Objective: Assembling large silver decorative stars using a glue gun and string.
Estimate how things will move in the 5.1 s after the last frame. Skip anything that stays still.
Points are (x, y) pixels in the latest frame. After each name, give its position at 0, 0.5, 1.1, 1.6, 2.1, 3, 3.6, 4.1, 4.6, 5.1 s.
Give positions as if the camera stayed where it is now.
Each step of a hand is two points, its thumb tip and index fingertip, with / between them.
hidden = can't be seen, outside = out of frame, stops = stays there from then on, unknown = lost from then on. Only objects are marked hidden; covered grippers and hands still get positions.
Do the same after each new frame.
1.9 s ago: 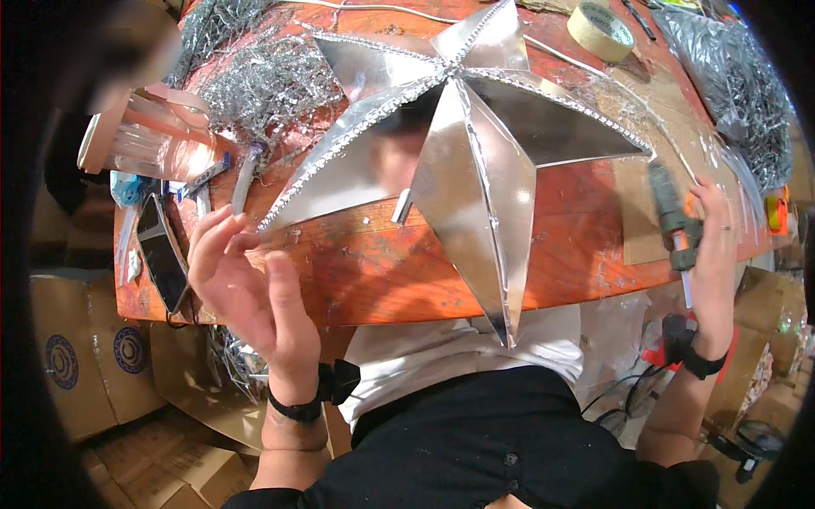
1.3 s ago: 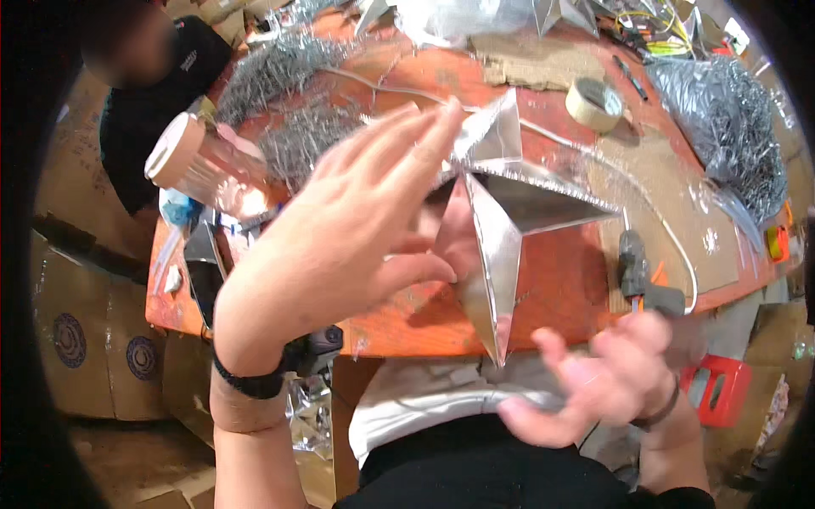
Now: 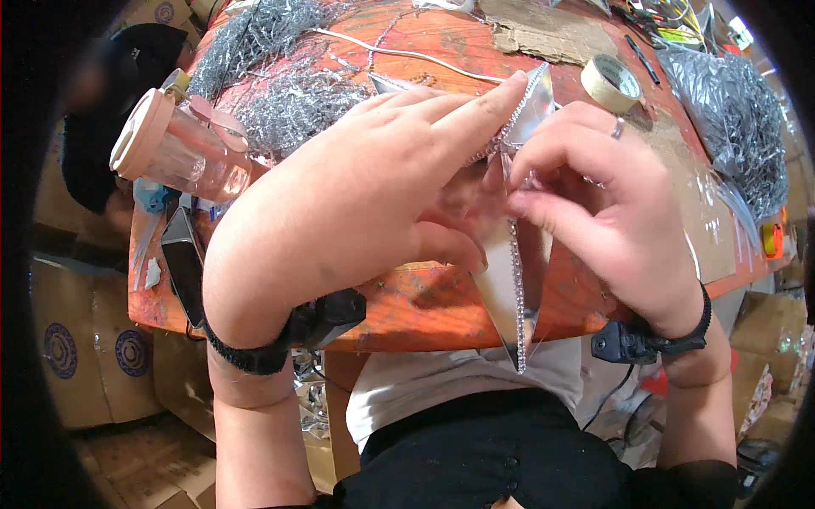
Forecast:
large silver star: (502, 165) (513, 167) (516, 168) (536, 187) (551, 186) (506, 161) stops
left hand: (446, 257)/(522, 83) (454, 258)/(523, 86) (456, 257)/(525, 92) (494, 241)/(535, 79) (546, 206)/(567, 65) (658, 403)/(680, 384) (653, 418)/(684, 386) (645, 416)/(663, 397) (629, 425)/(640, 412) (642, 396)/(663, 375)
right hand: (529, 202)/(534, 188) (538, 156)/(543, 143) (563, 196)/(539, 170) (573, 179)/(557, 158) (734, 184)/(734, 141) (693, 375)/(683, 276) (682, 392)/(667, 246) (677, 397)/(685, 255) (650, 413)/(666, 264) (660, 394)/(662, 247)

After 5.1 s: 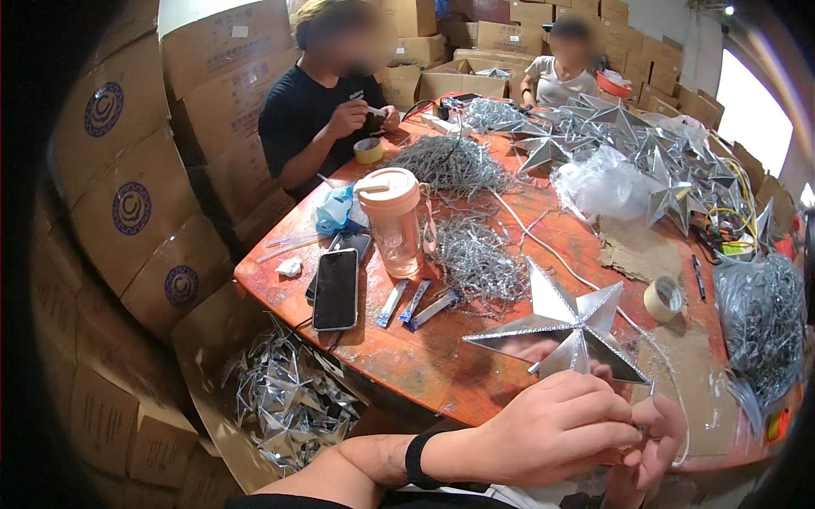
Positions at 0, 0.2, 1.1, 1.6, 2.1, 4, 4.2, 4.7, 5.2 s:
left hand: (613, 451)/(625, 432) (603, 451)/(614, 433) (600, 439)/(599, 421) (582, 434)/(598, 413) (586, 451)/(597, 433) (591, 461)/(608, 446) (588, 460)/(607, 449) (594, 465)/(601, 452) (585, 459)/(592, 454)
right hand: (625, 462)/(644, 390) (625, 449)/(654, 384) (624, 444)/(625, 415) (618, 453)/(615, 419) (621, 456)/(616, 439) (630, 477)/(614, 454) (631, 482)/(610, 462) (605, 480)/(607, 456) (607, 468)/(606, 443)

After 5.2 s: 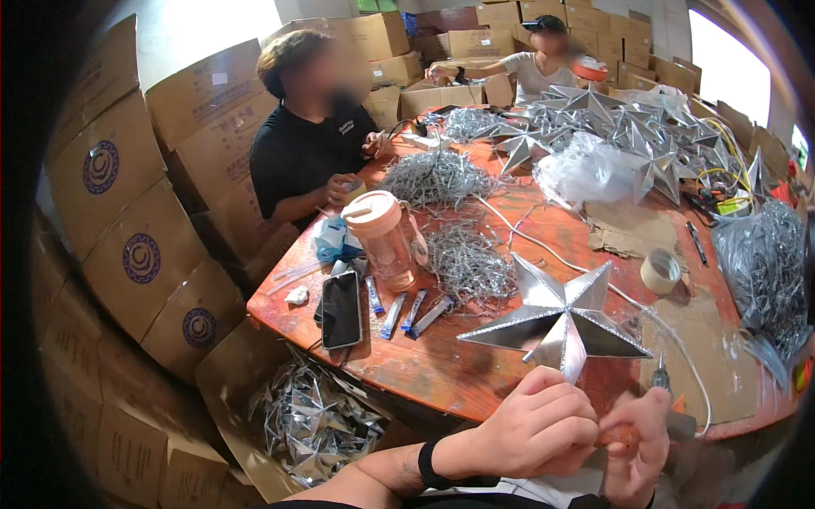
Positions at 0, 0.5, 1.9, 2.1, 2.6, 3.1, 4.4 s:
left hand: (587, 441)/(590, 434) (587, 432)/(580, 417) (569, 432)/(577, 424) (538, 440)/(543, 437) (535, 455)/(539, 460) (548, 441)/(556, 438) (360, 439)/(364, 433)
right hand: (608, 446)/(608, 422) (592, 457)/(590, 428) (589, 486)/(587, 452) (558, 486)/(557, 462) (569, 488)/(552, 463) (593, 441)/(552, 448) (645, 449)/(636, 453)

